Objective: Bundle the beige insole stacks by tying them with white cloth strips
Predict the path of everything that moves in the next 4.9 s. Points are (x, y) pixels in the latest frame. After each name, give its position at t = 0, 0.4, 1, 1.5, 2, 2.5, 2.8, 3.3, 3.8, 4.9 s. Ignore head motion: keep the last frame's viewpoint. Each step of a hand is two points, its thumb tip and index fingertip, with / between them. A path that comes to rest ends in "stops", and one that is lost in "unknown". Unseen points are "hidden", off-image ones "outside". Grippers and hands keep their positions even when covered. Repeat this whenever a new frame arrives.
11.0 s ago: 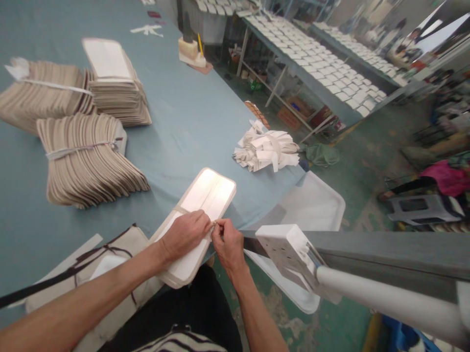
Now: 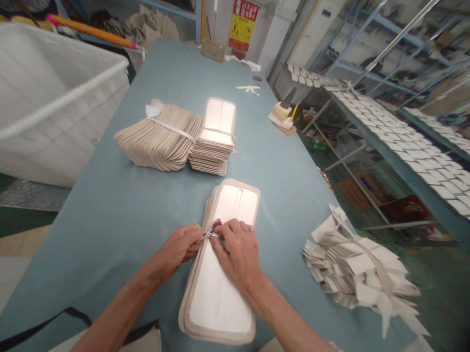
left hand: (208, 233)/(194, 243) (205, 226)/(193, 235) (201, 250)/(193, 262) (199, 246)/(196, 257) (203, 240)/(205, 239) (203, 228)/(196, 239) (198, 232)/(195, 237) (206, 234)/(210, 237) (203, 235)/(204, 241) (204, 233)/(208, 236)
right hand: (213, 236)/(215, 235) (213, 234)/(216, 238) (221, 244)/(214, 239) (217, 243)/(210, 246) (220, 242)/(214, 246) (222, 231)/(219, 234) (222, 231)/(219, 234) (221, 231)/(216, 232) (221, 230)/(217, 232) (217, 235)/(215, 239)

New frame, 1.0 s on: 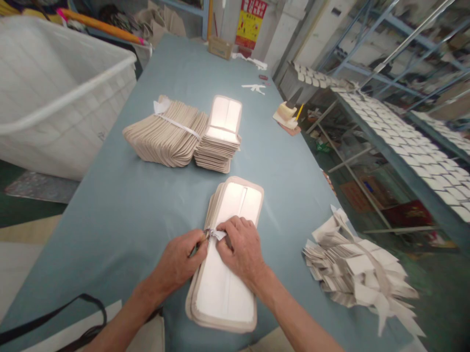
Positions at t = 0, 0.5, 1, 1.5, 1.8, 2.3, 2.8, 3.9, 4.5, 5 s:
white cloth strip: (214, 234) (212, 235) (214, 232) (214, 224) (214, 226) (217, 225) (219, 225) (213, 226) (216, 227) (217, 228)
left hand: (206, 242)/(199, 253) (205, 238)/(201, 248) (209, 233)/(210, 232) (209, 222)/(202, 232) (204, 225)/(200, 229) (212, 227)/(214, 231) (208, 228)/(209, 234) (209, 226)/(213, 229) (209, 226)/(209, 230) (208, 228)/(212, 233)
right hand: (225, 238)/(218, 233) (222, 236)/(215, 239) (225, 235)/(219, 239) (226, 226)/(223, 228) (227, 225)/(223, 228) (226, 225)/(221, 226) (225, 224)/(221, 226) (221, 228)/(220, 232) stops

